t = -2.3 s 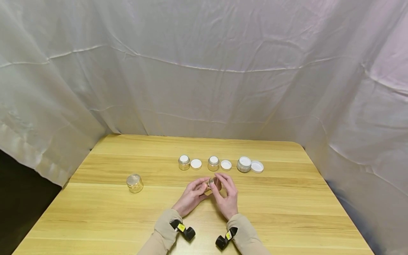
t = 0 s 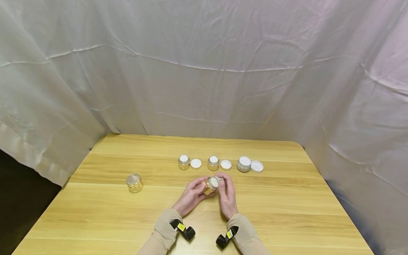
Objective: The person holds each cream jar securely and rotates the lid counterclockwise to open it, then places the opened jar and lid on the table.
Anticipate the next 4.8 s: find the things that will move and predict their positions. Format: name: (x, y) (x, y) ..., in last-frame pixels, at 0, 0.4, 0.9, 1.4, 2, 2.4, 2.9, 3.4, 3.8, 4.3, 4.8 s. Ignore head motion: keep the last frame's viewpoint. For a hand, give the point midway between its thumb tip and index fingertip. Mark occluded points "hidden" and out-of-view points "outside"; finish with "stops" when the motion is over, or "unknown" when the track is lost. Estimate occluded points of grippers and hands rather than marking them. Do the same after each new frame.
gold jar lid with white lining: (220, 183) (222, 182) (223, 181) (224, 181) (225, 183) stops
right hand: (220, 178) (226, 176) (226, 175) (223, 178) (225, 182) (228, 181) stops

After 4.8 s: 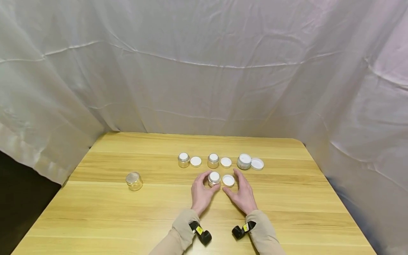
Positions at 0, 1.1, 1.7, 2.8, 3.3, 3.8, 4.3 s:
left hand: (217, 178) (216, 176) (206, 176) (157, 168) (144, 167) (137, 172) (136, 176)

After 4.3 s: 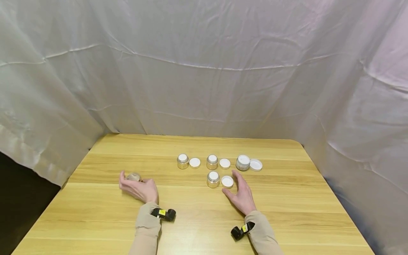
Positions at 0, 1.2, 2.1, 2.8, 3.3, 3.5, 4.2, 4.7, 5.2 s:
small glass cream jar: (135, 182) (152, 176) (165, 178) (179, 179) (184, 178) (189, 178) (201, 183) (207, 189) (207, 192)
gold jar lid with white lining: (133, 178) (152, 172) (165, 173) (179, 173) (184, 173) (190, 173) (203, 178) (209, 184) (211, 188)
left hand: (135, 177) (152, 170) (165, 172) (181, 177) (187, 179) (192, 180) (200, 182) (207, 184) (208, 186)
right hand: (229, 180) (229, 179) (229, 180) (229, 180) (229, 180) (229, 180) (233, 176) (234, 178) (218, 183)

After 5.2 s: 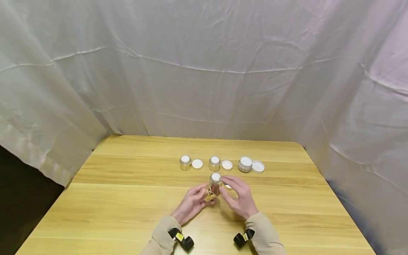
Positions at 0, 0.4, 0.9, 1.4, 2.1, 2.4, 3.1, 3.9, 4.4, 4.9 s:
right hand: (221, 184) (212, 189) (209, 191) (208, 192) (208, 193) (208, 188) (210, 187) (210, 186) (208, 188) (209, 190)

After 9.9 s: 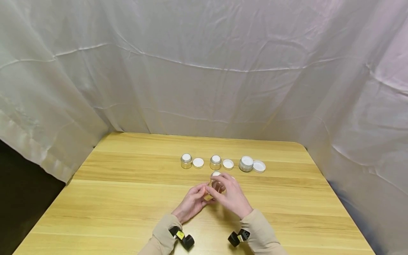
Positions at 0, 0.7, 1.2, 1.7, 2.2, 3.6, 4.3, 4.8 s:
small glass cream jar: (208, 194) (209, 194) (209, 193) (209, 193) (209, 194) (208, 194) (206, 192) (201, 188)
gold jar lid with white lining: (216, 188) (216, 187) (216, 188) (216, 188) (216, 188) (215, 188) (210, 187) (206, 184)
left hand: (213, 185) (213, 185) (212, 185) (213, 185) (213, 186) (212, 186) (208, 184) (203, 181)

